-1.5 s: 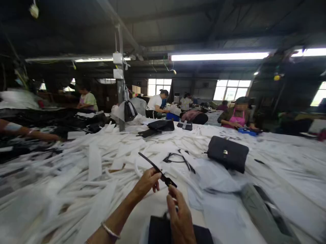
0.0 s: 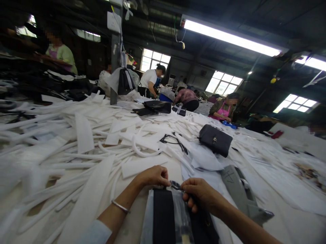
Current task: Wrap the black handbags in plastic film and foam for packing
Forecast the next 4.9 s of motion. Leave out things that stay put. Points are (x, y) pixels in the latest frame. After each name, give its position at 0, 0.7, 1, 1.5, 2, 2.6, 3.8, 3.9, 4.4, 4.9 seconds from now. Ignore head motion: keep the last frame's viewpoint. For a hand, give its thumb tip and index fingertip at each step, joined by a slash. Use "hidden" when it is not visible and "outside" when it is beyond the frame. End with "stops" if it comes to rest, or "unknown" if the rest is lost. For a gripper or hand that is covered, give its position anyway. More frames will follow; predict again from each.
black backpack with protective strips: (176, 218) (167, 204) (165, 200) (163, 194) stops
black leather strap tag: (181, 190) (177, 186) (175, 186) (171, 184) (181, 173) (175, 172) (172, 180) (172, 180) stops
left hand: (169, 186)/(166, 182) (165, 194)/(161, 188) (167, 179)/(168, 180) (166, 184)/(171, 182) (168, 175)/(169, 165) (166, 171)/(170, 158) (173, 172)/(173, 168) (173, 173)/(173, 172) (174, 174)/(175, 174) (176, 173)/(175, 173)
right hand: (182, 189)/(182, 189) (179, 183)/(179, 187) (178, 182)/(176, 186) (177, 179)/(174, 184) (176, 177)/(175, 177) (171, 173)/(172, 175) (172, 176)/(173, 178) (171, 177)/(171, 174) (174, 175)/(174, 179) (175, 172)/(177, 177)

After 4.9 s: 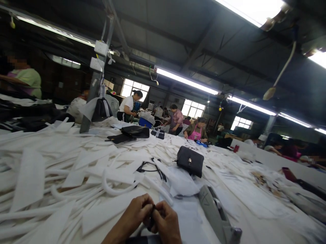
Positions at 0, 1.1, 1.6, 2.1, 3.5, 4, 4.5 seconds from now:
black backpack with protective strips: (144, 241) (144, 241) (144, 241) (144, 241) outside outside outside
black leather strap tag: (152, 217) (149, 210) (152, 209) (158, 205) outside outside hidden
left hand: (152, 208)/(152, 209) (149, 199)/(146, 204) (153, 204)/(149, 208) (153, 217)/(149, 217) (150, 225)/(155, 216) (148, 220)/(152, 219) (150, 228)/(148, 231)
right hand: (152, 207)/(155, 213) (157, 206)/(153, 204) (152, 214)/(154, 216) (159, 204)/(159, 205) unknown

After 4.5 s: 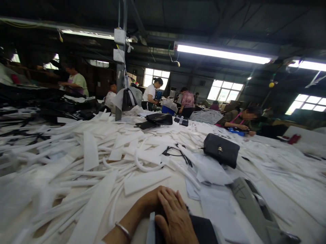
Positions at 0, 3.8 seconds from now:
thin white wrapping sheet: (216, 209) (229, 222)
left hand: (177, 203)/(175, 205) (205, 196)/(204, 200)

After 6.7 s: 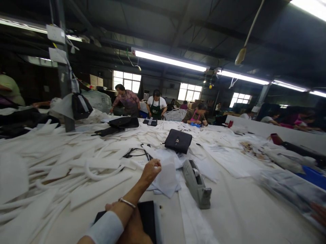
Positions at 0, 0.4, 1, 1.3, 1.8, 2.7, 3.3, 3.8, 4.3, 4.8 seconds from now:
black backpack with protective strips: hidden (129, 239) hidden hidden hidden outside outside outside stops
black leather strap tag: hidden hidden (118, 242) (118, 242) (118, 242) (118, 242) hidden hidden (115, 227) (115, 222)
thin white wrapping sheet: (166, 176) (162, 174) (151, 189) (150, 193) (140, 213) (165, 212) outside (114, 239) (111, 236) (112, 231)
left hand: (158, 168)/(161, 168) (147, 164)/(149, 164) (135, 183)/(141, 182) (142, 193)/(138, 175) (129, 190)/(126, 194) (121, 211)/(120, 216) (126, 205)/(118, 217) (126, 204)/(117, 216) (108, 202)/(100, 210) (114, 210)/(111, 209)

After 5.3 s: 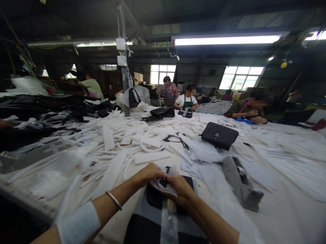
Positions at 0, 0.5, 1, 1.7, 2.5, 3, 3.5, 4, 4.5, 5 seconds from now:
black backpack with protective strips: (164, 216) (165, 214) (166, 222) (136, 219) (135, 214) (137, 206) (140, 204) stops
black leather strap tag: (164, 181) (162, 181) (160, 179) (146, 180) (146, 179) (146, 174) (146, 174) (145, 174) (145, 176) (150, 168)
thin white wrapping sheet: (165, 185) (166, 187) (164, 188) (146, 186) (149, 181) (148, 176) (146, 175) (147, 168) (149, 162) (147, 160)
left hand: (167, 176)/(163, 177) (165, 178)/(162, 178) (162, 174)/(161, 173) (149, 177)/(152, 175) (148, 177)/(151, 174) (149, 172)/(152, 169) (146, 173)/(154, 167) (135, 168)/(139, 151) (148, 181)/(148, 166) (143, 170)/(135, 156)
right hand: (163, 177)/(163, 170) (194, 214)/(195, 215) (198, 228)/(204, 228) (224, 238)/(220, 230) (190, 179)/(191, 180) (163, 177)/(153, 173) (152, 169)/(158, 167) (154, 170)/(152, 161) (154, 167)/(153, 166) (156, 166)/(155, 163)

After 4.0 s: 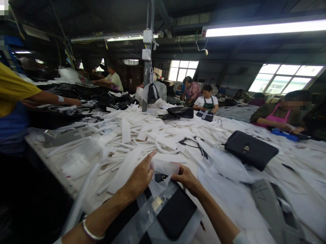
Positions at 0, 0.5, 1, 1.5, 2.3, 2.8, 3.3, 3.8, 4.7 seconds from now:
black leather strap tag: (160, 178) (160, 180) (165, 173) hidden hidden hidden hidden hidden hidden
thin white wrapping sheet: (163, 173) (165, 166) (164, 163) (167, 165) (167, 174) (164, 187) (164, 189) (164, 183) (160, 182)
left hand: (151, 170)/(156, 152) (163, 187)/(165, 171) (158, 174)/(151, 155) (164, 169)/(161, 166) (165, 170)/(163, 173) (154, 184)/(156, 190) (170, 177)/(163, 179) (164, 176)/(161, 179) unknown
right hand: (170, 177)/(168, 165) (171, 174)/(169, 172) (174, 173)/(172, 169) (173, 176)/(169, 172) (171, 178)/(169, 173) (177, 175)/(172, 174) (177, 174)/(176, 179) (180, 168)/(180, 166) (170, 169)/(170, 172)

